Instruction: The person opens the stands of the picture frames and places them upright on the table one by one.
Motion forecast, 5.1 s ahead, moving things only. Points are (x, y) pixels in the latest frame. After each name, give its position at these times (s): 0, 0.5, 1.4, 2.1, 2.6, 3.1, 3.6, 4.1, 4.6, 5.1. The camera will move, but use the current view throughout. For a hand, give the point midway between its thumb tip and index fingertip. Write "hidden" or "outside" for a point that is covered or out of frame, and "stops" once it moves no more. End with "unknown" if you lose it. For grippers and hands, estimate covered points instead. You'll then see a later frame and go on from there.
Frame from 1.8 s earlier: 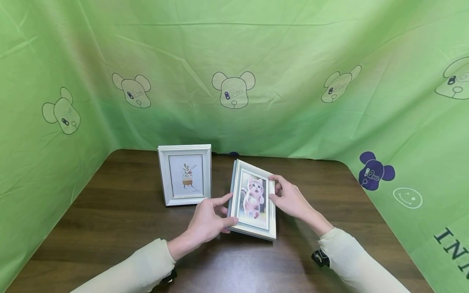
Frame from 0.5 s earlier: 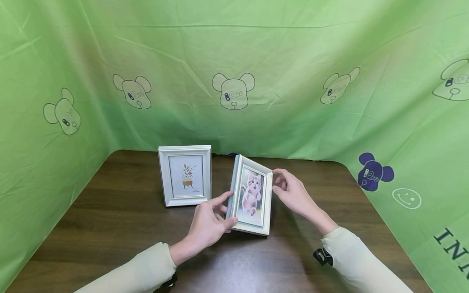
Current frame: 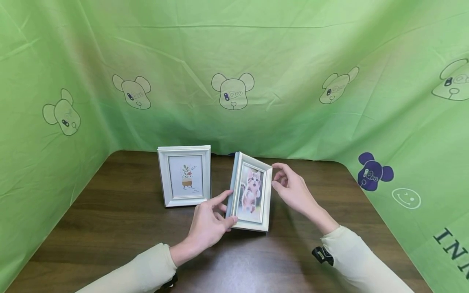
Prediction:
white picture frame with kitten photo: (251, 193) (250, 189) (248, 185) stops
left hand: (247, 204) (247, 202) (247, 199) (248, 201) (249, 200) (250, 200) (252, 199) (254, 200) (256, 200) (258, 201)
right hand: (285, 174) (284, 171) (277, 163) (267, 157) (261, 155) (258, 153) (257, 152) (257, 152) (259, 150) (261, 149)

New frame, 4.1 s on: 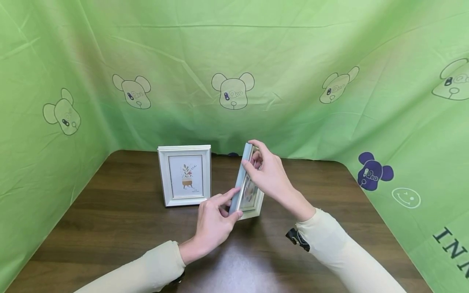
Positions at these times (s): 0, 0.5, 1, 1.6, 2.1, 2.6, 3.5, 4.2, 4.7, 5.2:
white picture frame with kitten photo: (248, 182) (249, 181) (249, 181) (251, 182) stops
left hand: (253, 199) (256, 200) (258, 201) (261, 202) (264, 203) (264, 206) (265, 211) (262, 213) (248, 201) (253, 193)
right hand: (257, 152) (259, 150) (261, 149) (264, 148) (266, 148) (270, 148) (273, 150) stops

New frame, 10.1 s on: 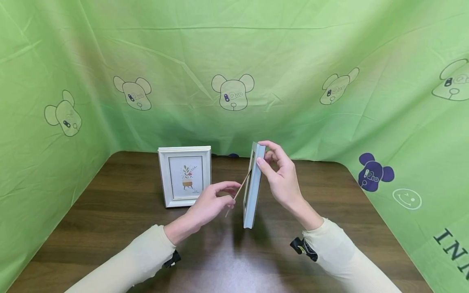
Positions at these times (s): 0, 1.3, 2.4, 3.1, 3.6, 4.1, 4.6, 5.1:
left hand: (250, 194) (243, 189) (241, 185) (241, 182) (248, 186) (258, 199) (262, 204) (262, 202)

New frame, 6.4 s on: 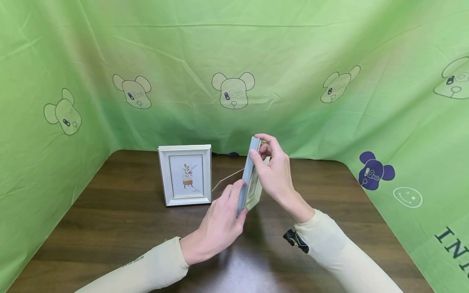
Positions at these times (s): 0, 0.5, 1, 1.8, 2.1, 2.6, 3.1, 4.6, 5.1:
left hand: (258, 196) (255, 196) (252, 195) (249, 192) (248, 192) (248, 193) (247, 191) (245, 192) (243, 191)
right hand: (266, 144) (265, 145) (262, 146) (259, 148) (258, 147) (260, 148) (269, 147) (296, 151) (300, 153)

